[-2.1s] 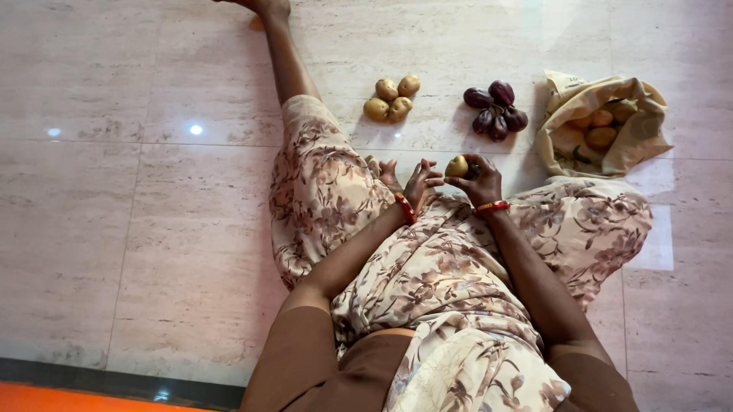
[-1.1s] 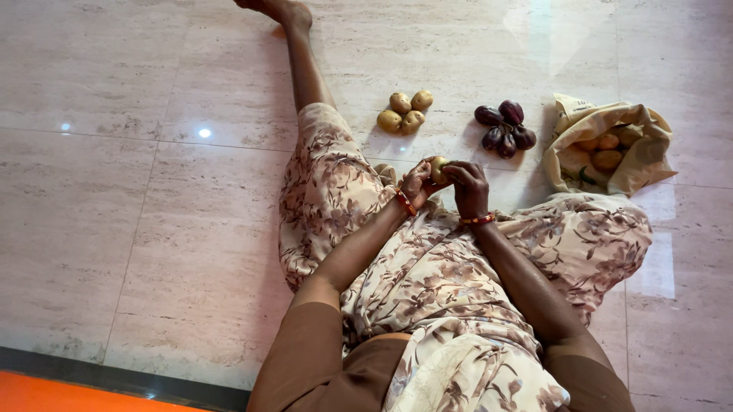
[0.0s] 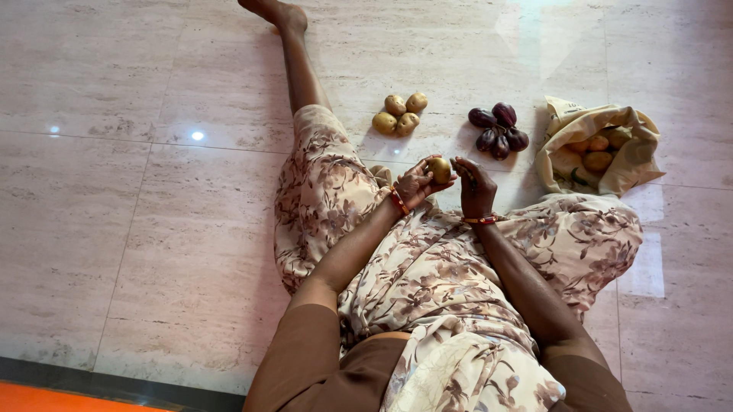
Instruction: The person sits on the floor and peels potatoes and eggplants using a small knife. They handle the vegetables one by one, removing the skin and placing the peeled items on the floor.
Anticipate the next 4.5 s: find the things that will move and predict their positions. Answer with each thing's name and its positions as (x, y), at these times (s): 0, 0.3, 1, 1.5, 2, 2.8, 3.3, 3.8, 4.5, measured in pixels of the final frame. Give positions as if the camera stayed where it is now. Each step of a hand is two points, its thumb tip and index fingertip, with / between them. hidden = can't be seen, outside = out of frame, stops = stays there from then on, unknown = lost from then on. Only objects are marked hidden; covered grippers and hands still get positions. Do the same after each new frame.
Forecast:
left hand: (433, 172)/(440, 156) (434, 169)/(434, 156) (447, 188)/(449, 167) (435, 171)/(438, 155) (437, 172)/(442, 160) (439, 174)/(439, 158) (441, 183)/(444, 160) (444, 192)/(448, 164) (441, 178)/(436, 163)
right hand: (461, 170)/(460, 159) (443, 182)/(440, 172) (452, 177)/(444, 168) (450, 176)/(453, 167) (453, 172)/(455, 165) (447, 179)/(446, 170) (456, 173)/(457, 165) (454, 178)/(449, 167) (454, 176)/(457, 166)

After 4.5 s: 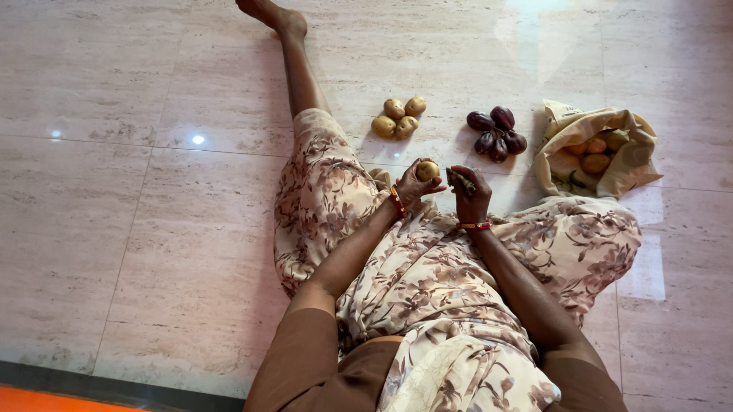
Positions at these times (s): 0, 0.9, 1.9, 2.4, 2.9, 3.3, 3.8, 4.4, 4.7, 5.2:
small yellow potato: (427, 172) (429, 165) (400, 132) (396, 112) stops
small yellow potato: hidden hidden hidden hidden hidden hidden (480, 176) (450, 185) (446, 179) (443, 183)
small dark green knife: (463, 182) hidden (460, 177) (475, 176) (597, 162) (554, 170) (501, 179) (476, 178) stops
left hand: (439, 180)/(435, 165) (428, 169)/(428, 154) (410, 129)/(400, 122) (403, 119)/(393, 103) (400, 117)/(392, 108) (381, 98)/(383, 96) (453, 178)/(457, 170) (447, 181)/(453, 172) (449, 180)/(450, 168) (451, 180)/(452, 178)
right hand: (452, 177)/(455, 167) (443, 181)/(435, 172) (457, 177)/(458, 166) (472, 178)/(473, 166) (589, 156)/(598, 151) (590, 155)/(618, 149) (489, 178)/(487, 173) (472, 178)/(473, 169) (458, 182)/(450, 175) (483, 175)/(485, 170)

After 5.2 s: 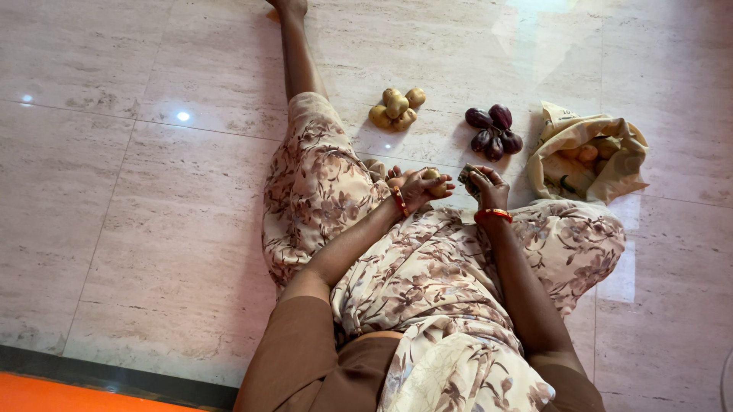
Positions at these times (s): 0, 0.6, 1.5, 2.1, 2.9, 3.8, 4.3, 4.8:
small dark green knife: (468, 177) hidden hidden (470, 185) (454, 193) (458, 189) (456, 181) (461, 174)
left hand: (442, 177)/(442, 175) (441, 182)/(447, 171) (435, 173)/(440, 167) (438, 176)/(444, 165) (423, 160)/(433, 156) (428, 166)/(433, 155) (438, 175)/(433, 153) (432, 167)/(439, 153)
right hand: (472, 174)/(475, 169) (459, 172)/(453, 163) (450, 176)/(446, 167) (459, 184)/(458, 179) (447, 185)/(442, 179) (449, 180)/(446, 176) (451, 178)/(446, 169) (457, 172)/(458, 159)

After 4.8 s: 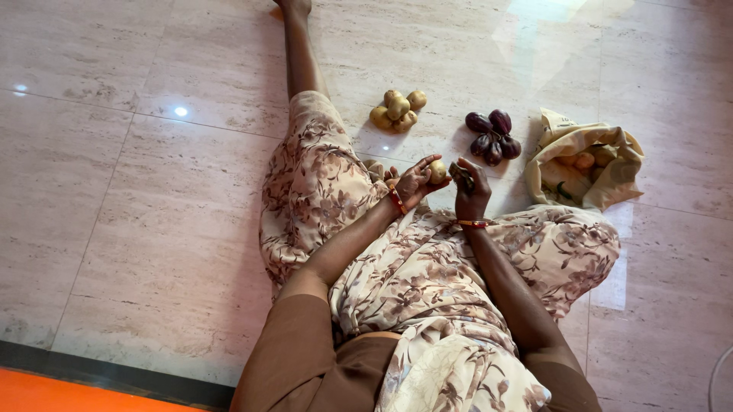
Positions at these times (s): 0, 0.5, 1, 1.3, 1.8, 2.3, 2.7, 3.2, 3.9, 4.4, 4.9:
small yellow potato: (436, 172) (394, 134) (352, 105) (358, 111) (362, 114) (359, 119) (355, 124) stops
small dark green knife: (460, 176) hidden hidden hidden hidden hidden hidden hidden (455, 208) hidden hidden
beige cloth bag of vegetables: (585, 164) (585, 164) (585, 164) (585, 164) (585, 164) (585, 164) (582, 186) (577, 186) (557, 189) stops
left hand: (432, 169)/(439, 156) (396, 136)/(392, 120) (358, 115)/(353, 92) (364, 118)/(355, 99) (359, 107)/(354, 94) (369, 115)/(373, 106) (385, 164)/(391, 158) (430, 201)/(437, 198) (425, 199)/(432, 188) (425, 194)/(427, 184) (419, 184)/(430, 183)
right hand: (456, 174)/(458, 162) (490, 178)/(487, 175) (584, 185)/(586, 179) (553, 176)/(571, 158) (579, 173)/(586, 168) (579, 174)/(585, 168) (567, 172)/(595, 161) (549, 196)/(564, 202) (457, 202)/(454, 197) (430, 202)/(425, 198) (426, 203)/(425, 196)

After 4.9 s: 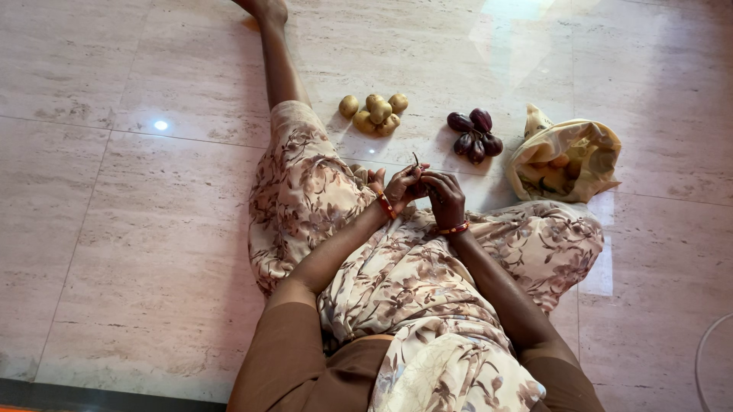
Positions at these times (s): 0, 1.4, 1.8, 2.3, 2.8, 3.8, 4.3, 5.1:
right hand: (428, 184)/(427, 176) (435, 182)/(429, 172) (441, 180)/(440, 169) (442, 182)/(441, 171) (429, 185)/(425, 176) (437, 187)/(435, 175) (434, 185)/(433, 176) (428, 188)/(428, 179)

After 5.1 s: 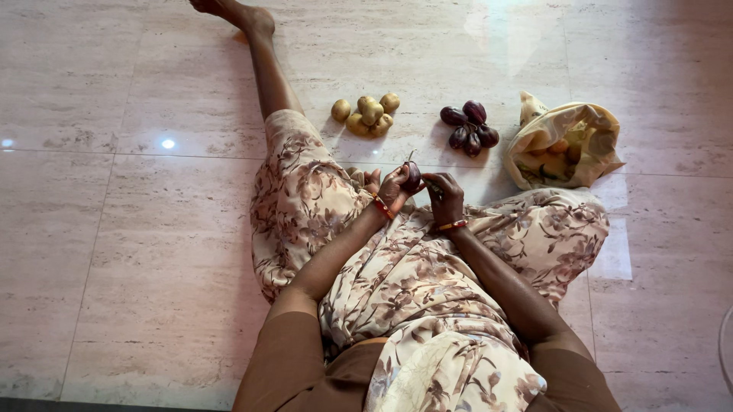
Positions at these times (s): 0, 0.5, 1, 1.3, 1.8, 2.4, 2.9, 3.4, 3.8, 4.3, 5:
left hand: (406, 165)/(415, 163) (412, 174)/(419, 166) (411, 168)/(420, 167) (412, 171)/(420, 169) (408, 169)/(418, 169) (413, 171)/(420, 174) (410, 172)/(420, 174) (412, 177)/(419, 173) (418, 184)/(422, 181) (410, 174)/(415, 171) (409, 170)/(415, 168)

